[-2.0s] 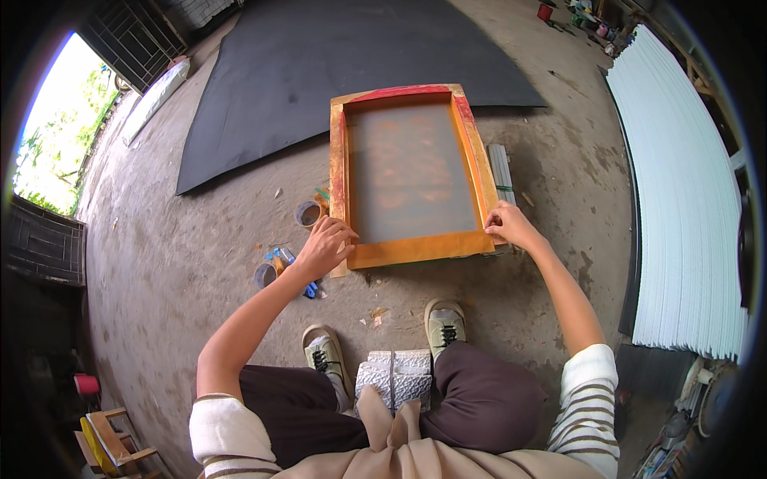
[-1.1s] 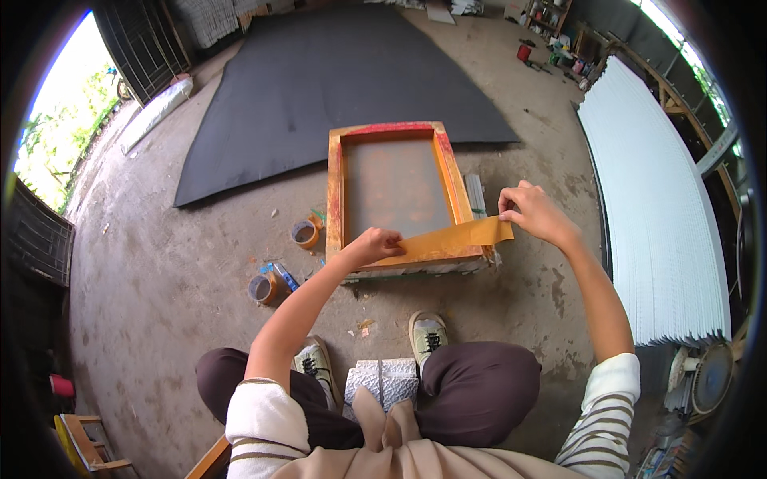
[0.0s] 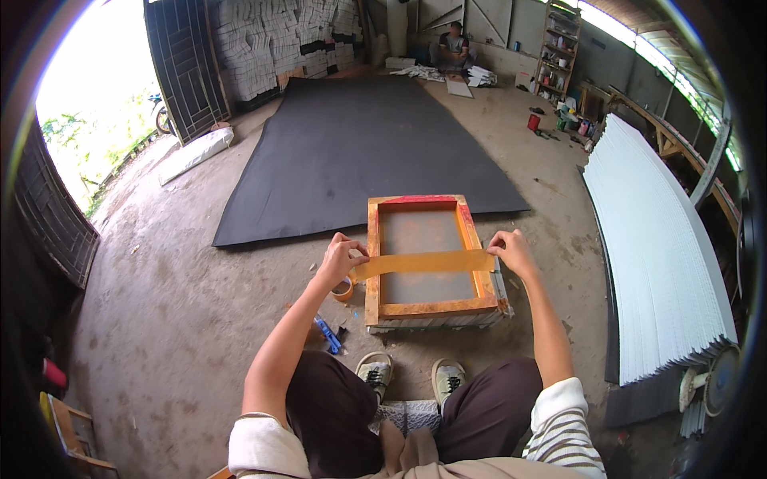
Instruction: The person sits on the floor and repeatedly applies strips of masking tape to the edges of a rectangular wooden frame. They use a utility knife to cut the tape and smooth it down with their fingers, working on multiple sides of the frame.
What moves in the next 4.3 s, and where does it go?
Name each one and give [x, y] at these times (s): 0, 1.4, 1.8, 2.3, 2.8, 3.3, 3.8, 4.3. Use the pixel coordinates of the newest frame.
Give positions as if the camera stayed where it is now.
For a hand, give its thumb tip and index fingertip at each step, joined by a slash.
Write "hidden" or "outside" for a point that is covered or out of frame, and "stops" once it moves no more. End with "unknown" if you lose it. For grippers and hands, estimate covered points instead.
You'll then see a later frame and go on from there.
strip of brown tape: [425, 262] [433, 283] [435, 289] [432, 325] stops
left hand: [365, 258]/[363, 253] [376, 273]/[373, 274] [375, 282]/[372, 282] [380, 305]/[374, 304] [380, 308]/[378, 306] [381, 312]/[377, 309] [381, 316]/[378, 313] [375, 317]/[378, 316]
right hand: [487, 252]/[492, 250] [492, 263]/[495, 263] [493, 268]/[495, 270] [487, 300]/[492, 299] [483, 301]/[484, 299] stops

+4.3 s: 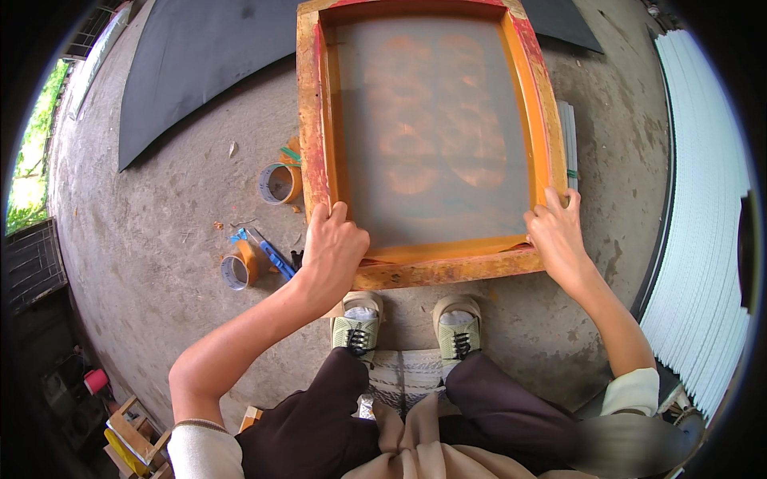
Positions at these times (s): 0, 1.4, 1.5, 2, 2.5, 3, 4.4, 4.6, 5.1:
wooden screen printing frame: [429, 137] [448, 128] [445, 128] [439, 133] [440, 133] [441, 117] [446, 128] [446, 118] [444, 119]
strip of brown tape: [446, 250] [420, 259] [419, 260] [412, 245] [421, 238] [431, 222] hidden hidden hidden
left hand: [342, 255]/[347, 252] [492, 246]/[520, 246] [495, 245]/[521, 247] [519, 267]/[519, 241] [503, 259]/[510, 245] [333, 192]/[298, 161] [320, 161]/[311, 152] stops
right hand: [539, 233]/[539, 228] [546, 227]/[557, 196] [546, 226]/[558, 196] [543, 219]/[553, 193] [542, 210]/[556, 183] [530, 234]/[525, 225] [400, 227]/[411, 216] [355, 215]/[357, 204] [418, 231]/[422, 226]

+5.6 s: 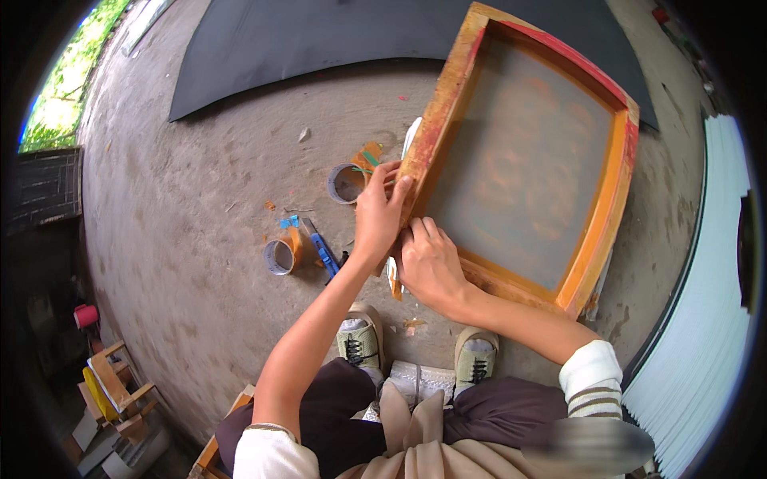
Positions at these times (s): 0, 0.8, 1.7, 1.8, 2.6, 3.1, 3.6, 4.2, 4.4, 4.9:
roll of brown tape: [283, 255] [283, 255] [283, 255] [283, 255] [283, 255] [283, 255] [283, 255] [292, 245] [291, 245] [320, 217]
left hand: [406, 177]/[397, 165] [416, 188]/[387, 162] [403, 205]/[376, 167] [439, 227]/[466, 205] [528, 273]/[551, 291] [491, 256]/[504, 238] [378, 283]/[406, 263] [301, 270]/[291, 258] [302, 265]/[298, 258] [310, 272]/[319, 264]
right hand: [402, 250]/[408, 244] [407, 255]/[411, 248] [541, 319]/[557, 290] [567, 299]/[594, 276] [569, 289]/[594, 268] [572, 278]/[593, 257] [547, 273]/[552, 250] [338, 238]/[321, 218] [330, 237]/[310, 217] [460, 258]/[348, 213]

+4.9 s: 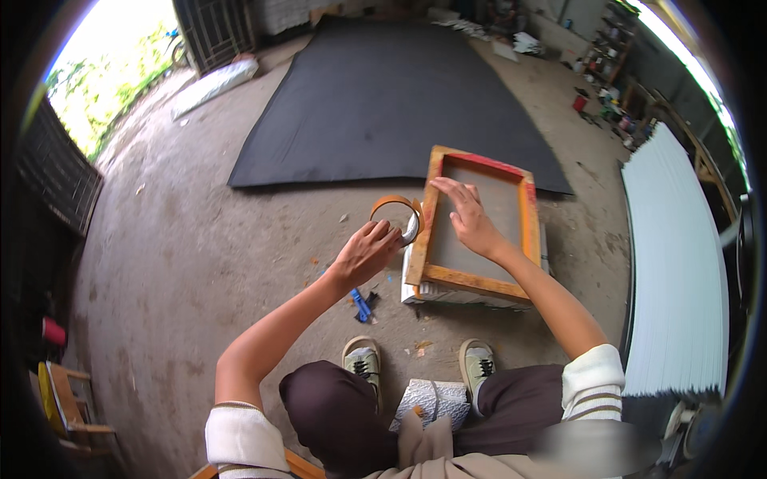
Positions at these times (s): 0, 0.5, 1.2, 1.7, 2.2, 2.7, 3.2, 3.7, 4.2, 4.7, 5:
roll of brown tape: [395, 220] [486, 245] [483, 254] [413, 245] [386, 246] [388, 238] [388, 245] [388, 255] stops
strip of brown tape: hidden hidden hidden [493, 246] [488, 253] [488, 252] [477, 261] [469, 282] stops
left hand: [387, 248]/[394, 241] [461, 273]/[480, 264] [476, 267]/[465, 252] [427, 231]/[407, 233] [391, 213]/[373, 229] [399, 214]/[382, 226] [400, 228]/[379, 231] [394, 243]/[372, 247] [392, 246]/[373, 249] [396, 244]/[377, 247] [399, 244]/[381, 246]
right hand: [459, 213]/[433, 182] [540, 256]/[515, 228] [531, 238]/[535, 236] [550, 244]/[550, 244] [567, 256]/[568, 257] [573, 262]/[573, 263] [546, 273]/[549, 272] [524, 296]/[543, 286] [521, 297]/[540, 291] [521, 296]/[546, 289] [524, 296]/[546, 290]

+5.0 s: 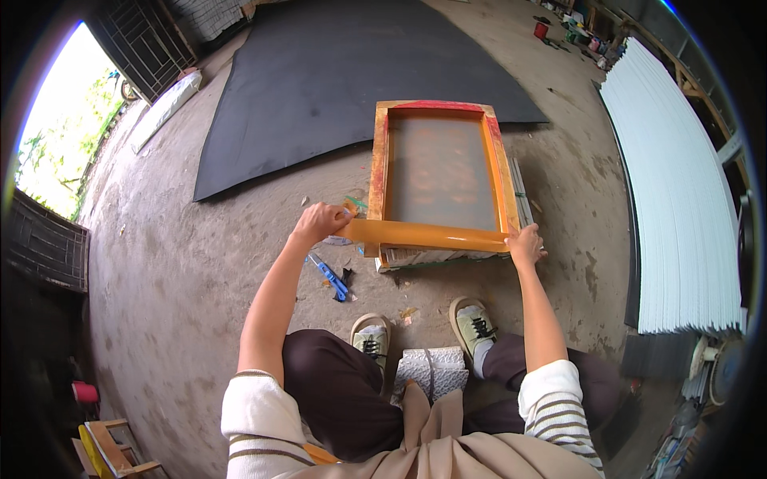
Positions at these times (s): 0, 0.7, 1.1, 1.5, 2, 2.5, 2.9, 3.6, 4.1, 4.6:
roll of brown tape: [340, 228] [359, 228] [361, 241] stops
strip of brown tape: [434, 236] [446, 240] [449, 238] [447, 240] [455, 231] stops
blue utility knife: [331, 277] [331, 277] [331, 277] [331, 277] [331, 277] [329, 273] [333, 270] [424, 224] [400, 250] [393, 249]
left hand: [353, 215]/[338, 221] [374, 227]/[363, 215] [385, 236]/[373, 226] [387, 236]/[370, 228] [366, 240]/[351, 214] [293, 281]/[285, 270] [300, 292]/[298, 284] [370, 220]/[363, 207] [388, 224]/[374, 218] [388, 225]/[373, 220]
right hand: [508, 241]/[531, 229] [509, 242]/[527, 237] [517, 232]/[525, 228] [517, 230]/[527, 230] [526, 235]/[539, 234] [344, 287]/[340, 277] [340, 283]/[338, 264] [416, 236]/[432, 214] [398, 270]/[411, 239] [391, 274]/[404, 238]

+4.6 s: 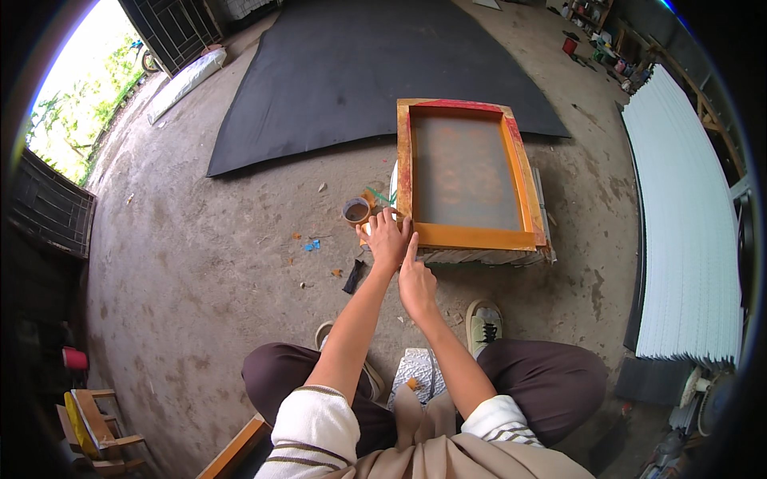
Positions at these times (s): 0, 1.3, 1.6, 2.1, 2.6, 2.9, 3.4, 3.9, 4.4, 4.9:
roll of brown tape: [379, 230] [379, 237] [356, 238] [308, 244] [311, 250] stops
blue utility knife: [411, 244] [437, 256] [414, 227] [347, 244] [340, 248] [358, 258] stops
left hand: [407, 219]/[392, 213] [396, 243]/[386, 232] [355, 242]/[356, 234] [321, 258]/[314, 254] [326, 253]/[317, 247] [370, 236]/[364, 223] [418, 241]/[385, 207] [404, 253]/[382, 219] [406, 237]/[407, 225] [408, 232]/[402, 224]
right hand: [406, 269]/[422, 234] [430, 270]/[448, 244] [409, 236]/[416, 228] [354, 256]/[356, 244] [350, 255]/[345, 242] [433, 225]/[426, 217] [552, 234]/[551, 227] [539, 240]/[536, 233] [526, 242]/[528, 238] [526, 245]/[528, 236]

